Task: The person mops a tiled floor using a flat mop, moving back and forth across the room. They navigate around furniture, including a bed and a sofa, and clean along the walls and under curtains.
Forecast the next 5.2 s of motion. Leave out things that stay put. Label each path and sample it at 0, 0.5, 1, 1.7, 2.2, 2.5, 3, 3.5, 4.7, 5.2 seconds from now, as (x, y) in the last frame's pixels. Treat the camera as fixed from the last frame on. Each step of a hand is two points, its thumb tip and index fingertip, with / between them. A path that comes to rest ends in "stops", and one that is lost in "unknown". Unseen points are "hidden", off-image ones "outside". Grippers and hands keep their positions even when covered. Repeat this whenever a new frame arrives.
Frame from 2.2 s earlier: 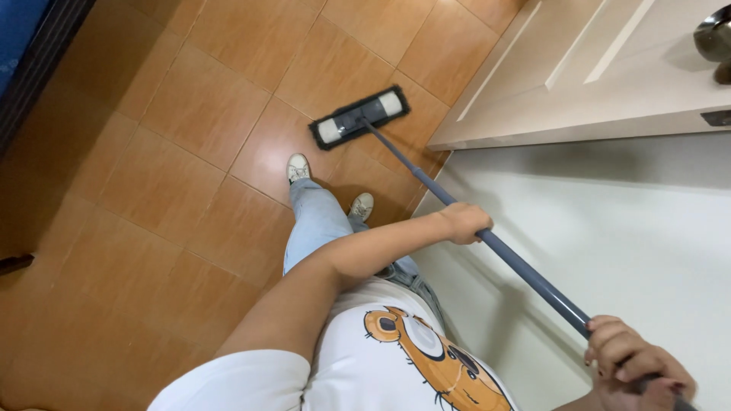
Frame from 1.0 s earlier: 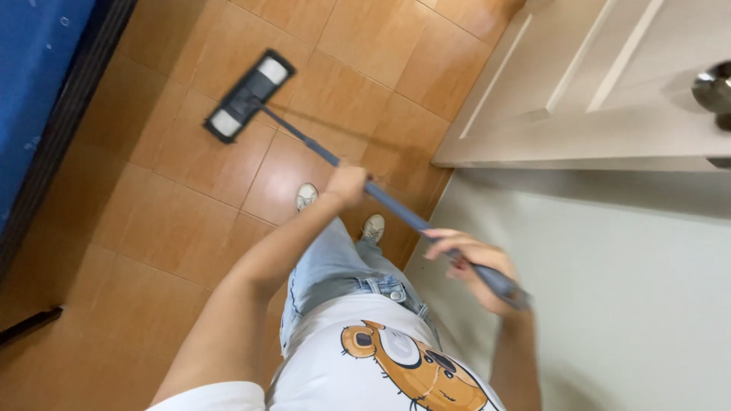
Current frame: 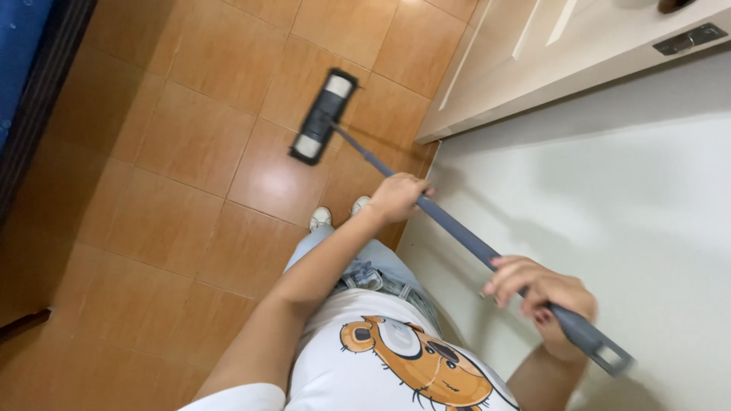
flat mop with gray handle: (371, 158) (278, 135) (400, 205) (396, 142) (410, 127) (417, 135) (424, 74) (380, 90) (365, 163) (354, 158)
left hand: (423, 202)/(427, 196) (330, 170)/(329, 172) (435, 272)/(445, 273) (385, 210)/(399, 210) (425, 223)/(418, 212) (432, 238)/(421, 233) (446, 165)/(440, 166) (443, 163)/(432, 167) (481, 210)/(475, 204) (478, 197)/(475, 194)
right hand: (536, 302)/(530, 318) (364, 255)/(373, 266) outside (390, 298)/(383, 292) (443, 280)/(424, 292) (460, 296)/(438, 306) (475, 197)/(454, 210) (480, 212)/(478, 232) (615, 224)/(609, 259) (624, 207)/(599, 238)

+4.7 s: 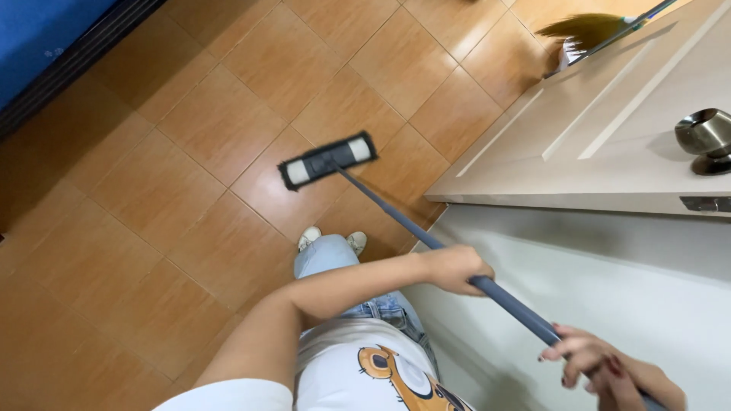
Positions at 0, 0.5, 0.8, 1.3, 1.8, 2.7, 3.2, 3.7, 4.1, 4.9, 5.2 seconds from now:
flat mop with gray handle: (391, 210) (379, 201) (322, 165) (196, 115) (188, 164) (267, 259) (127, 182) (128, 233) (238, 354) (196, 250) (73, 158)
left hand: (485, 291)/(480, 283) (483, 277)/(480, 273) (426, 222)/(424, 220) (310, 169)/(310, 167) (292, 207)/(290, 208) (371, 332)/(364, 328) (232, 242)/(231, 244) (238, 277)/(238, 276) outside (284, 329)/(287, 327) (177, 226)/(180, 226)
right hand: (615, 352)/(601, 384) (626, 338)/(594, 359) (538, 256)/(509, 269) (315, 181)/(311, 197) (287, 263)/(280, 273) outside (181, 322)/(179, 318) (170, 400)/outside outside outside (112, 301)/(108, 302)

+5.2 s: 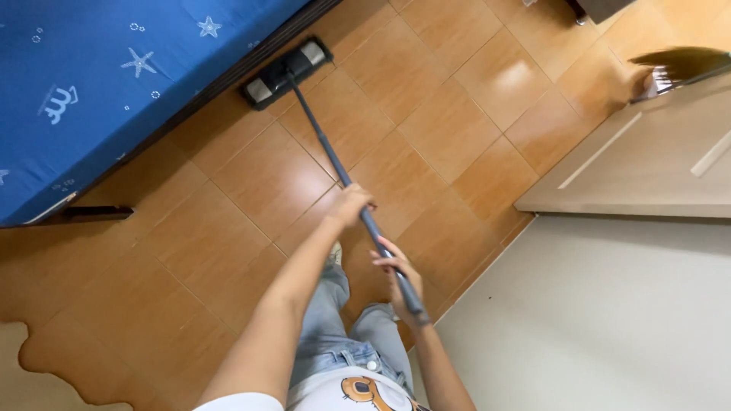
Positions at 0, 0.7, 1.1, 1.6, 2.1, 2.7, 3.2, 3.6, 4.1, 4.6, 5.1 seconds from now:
flat mop with gray handle: (323, 139) (323, 147) (297, 85) (350, 169) (356, 172) (328, 108) (345, 142) (334, 58) (369, 187) (362, 229) (272, 142)
left hand: (369, 209)/(373, 209) (378, 228)/(367, 228) (327, 154)/(329, 156) (391, 259)/(389, 256) (385, 246)/(386, 241) (362, 209)/(361, 190) (372, 265)/(376, 264) (353, 145)/(356, 144) (415, 297)/(409, 292) (443, 336)/(439, 328) (333, 211)/(334, 210)
right hand: (388, 267)/(378, 268) (388, 292)/(382, 300) (343, 191)/(340, 192) (421, 322)/(412, 299) (424, 307)/(420, 306) (374, 238)/(377, 235) (373, 283)/(375, 285) (358, 171)/(358, 170) (437, 348)/(437, 352) (496, 381)/(487, 376) (338, 254)/(335, 246)

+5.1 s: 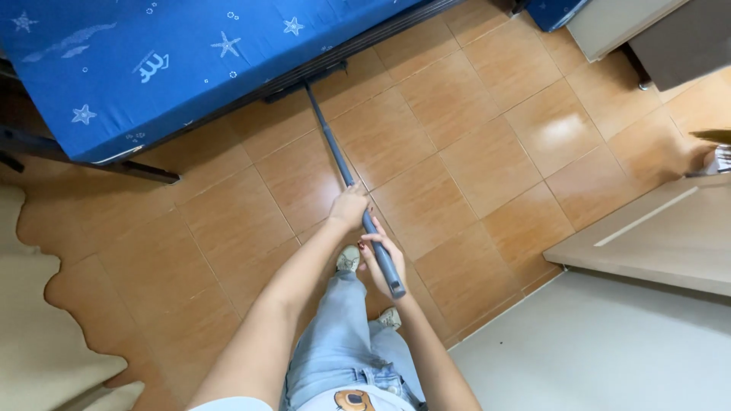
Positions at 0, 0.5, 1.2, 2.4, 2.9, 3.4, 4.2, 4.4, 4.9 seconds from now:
flat mop with gray handle: (328, 132) (367, 199) (421, 308) (318, 263) (310, 242) (205, 243) (326, 189) (305, 204) (268, 158)
left hand: (365, 211)/(367, 211) (423, 283)/(429, 276) (482, 358)/(480, 359) (398, 299)/(386, 304) (396, 283)/(382, 288) (294, 261)/(284, 268) (393, 237)/(384, 238) (382, 256)/(373, 259) (323, 211)/(324, 210)
right hand: (365, 247)/(365, 239) (454, 355)/(450, 337) outside outside outside (309, 373)/(317, 390) (338, 374)/(355, 380) outside (348, 296)/(338, 297)

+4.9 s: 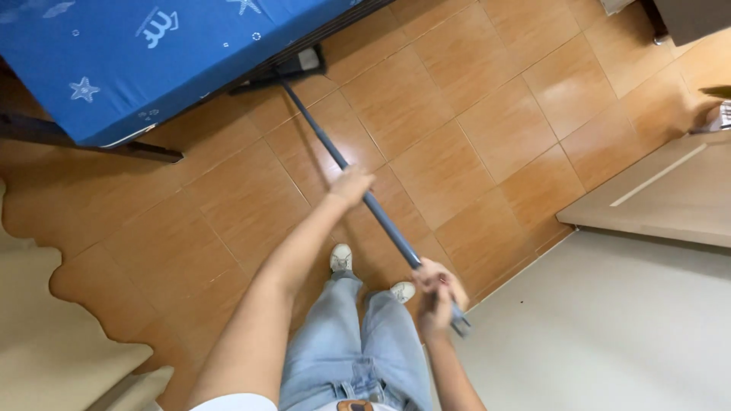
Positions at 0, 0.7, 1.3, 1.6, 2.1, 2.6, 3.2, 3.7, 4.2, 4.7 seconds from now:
flat mop with gray handle: (321, 135) (350, 185) outside outside (351, 401) outside outside (377, 325) (357, 356) outside
left hand: (368, 188)/(368, 186) (382, 239)/(386, 239) outside outside (400, 401)/(382, 406) outside outside (372, 348)/(373, 347) (345, 364)/(351, 361) outside
right hand: (445, 283)/(429, 284) (459, 356)/(454, 366) outside outside outside outside outside outside outside outside

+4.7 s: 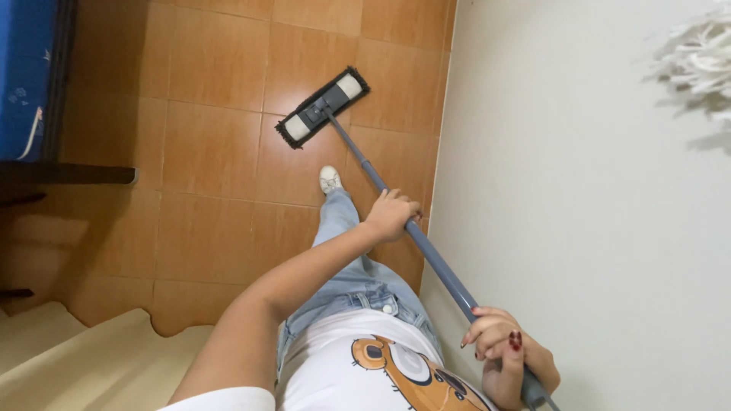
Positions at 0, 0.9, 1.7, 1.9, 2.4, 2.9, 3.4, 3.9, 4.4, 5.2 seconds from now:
flat mop with gray handle: (367, 166) (287, 73) (336, 184) (369, 237) (390, 211) (386, 96) (380, 80) (402, 245) (411, 239) (454, 39)
left hand: (412, 222)/(415, 216) (321, 151)/(333, 147) (380, 235)/(388, 231) (406, 287)/(413, 284) (395, 287)/(398, 279) (381, 176)/(388, 176) (373, 156)/(386, 154) (407, 301)/(417, 306) (403, 313)/(410, 313) (417, 116)/(428, 116)
right hand: (519, 337)/(495, 353) (324, 217)/(314, 226) (416, 363)/(394, 372) outside outside (393, 268)/(386, 255) (385, 220)/(373, 218) outside outside (466, 151)/(452, 159)

